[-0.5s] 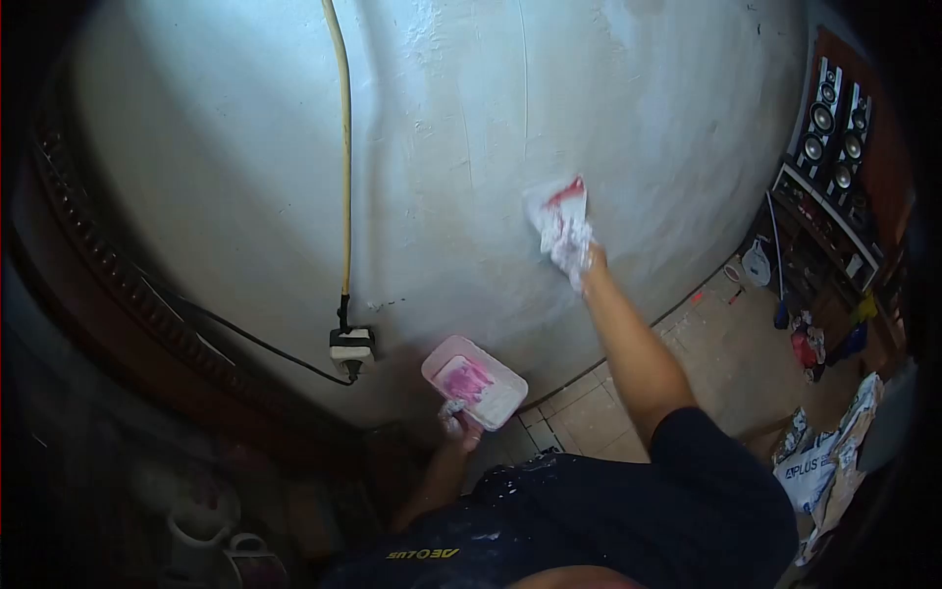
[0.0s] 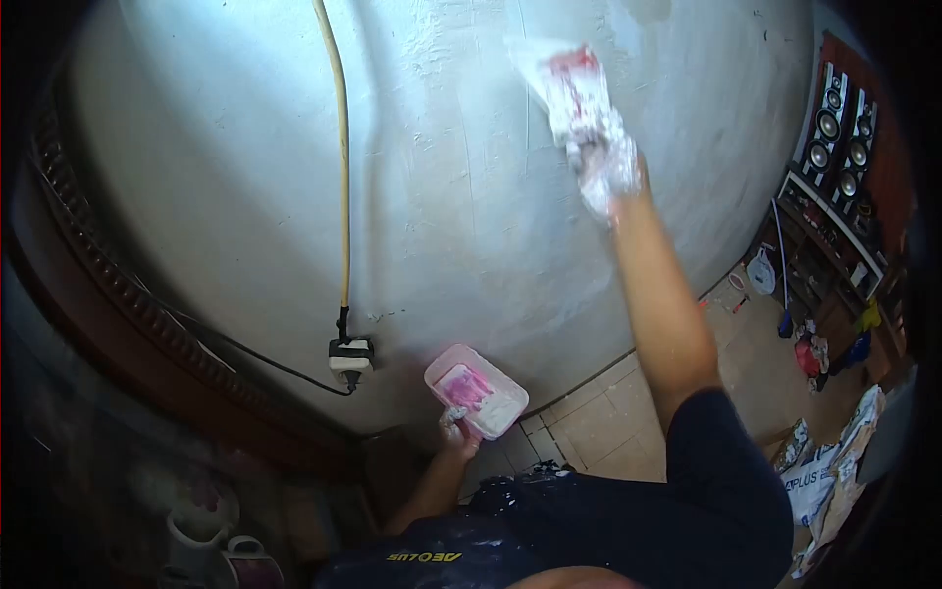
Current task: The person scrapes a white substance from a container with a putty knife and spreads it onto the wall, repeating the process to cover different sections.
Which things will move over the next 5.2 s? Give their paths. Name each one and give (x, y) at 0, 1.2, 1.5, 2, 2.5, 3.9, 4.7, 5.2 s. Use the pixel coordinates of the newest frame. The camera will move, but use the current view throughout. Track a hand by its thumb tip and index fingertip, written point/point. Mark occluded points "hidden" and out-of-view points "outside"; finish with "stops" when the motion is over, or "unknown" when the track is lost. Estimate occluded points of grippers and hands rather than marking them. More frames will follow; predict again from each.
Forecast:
pink plastic container: (477, 390) (462, 402) (471, 387) (502, 355) (524, 365) (521, 360) (540, 373) (523, 368)
red putty knife coated in white: (570, 91) (508, 286) (551, 365) (587, 386) (586, 377) (579, 409) (613, 376) (615, 414)
left hand: (461, 410)/(470, 389) (449, 422)/(458, 398) (458, 407)/(465, 385) (495, 366)/(505, 345) (521, 386)/(523, 367) (507, 370)/(515, 359) (535, 391)/(523, 373) (515, 386)/(502, 371)
right hand: (592, 113)/(576, 102) (526, 302)/(520, 291) (582, 370)/(566, 356) (614, 397)/(615, 381) (609, 373)/(604, 369) (617, 430)/(596, 419) (640, 364)/(635, 361) (636, 397)/(632, 396)

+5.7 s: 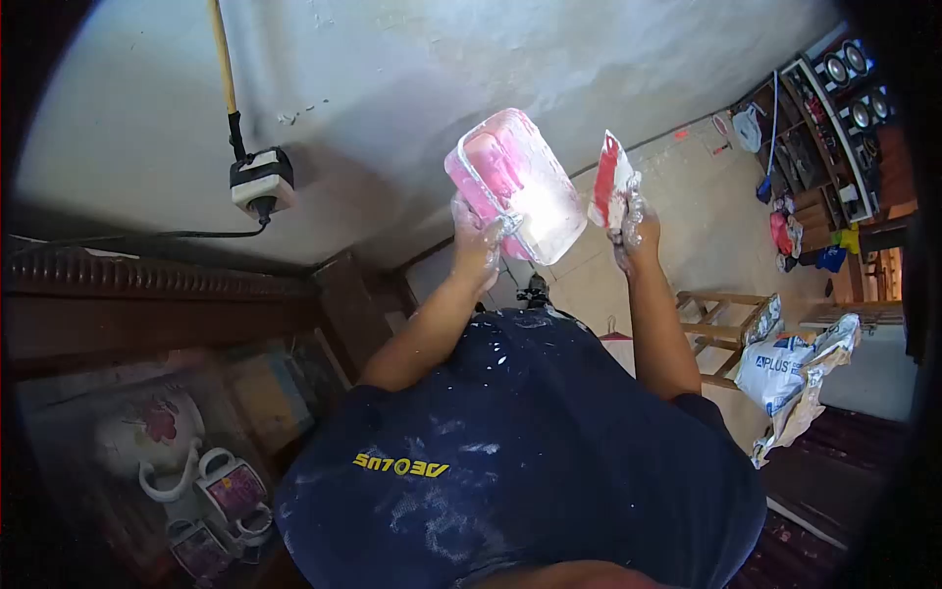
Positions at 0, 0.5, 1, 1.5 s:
pink plastic container: (515, 186) (533, 166) (605, 155) (628, 159)
red putty knife coated in white: (611, 184) (643, 204) (669, 232) (701, 177)
left hand: (514, 217)/(483, 184) (533, 199)/(497, 166) (608, 172)/(579, 159) (635, 188)/(610, 161)
right hand: (629, 187)/(615, 193) (663, 208)/(660, 204) (686, 245)/(685, 230) (717, 197)/(716, 185)

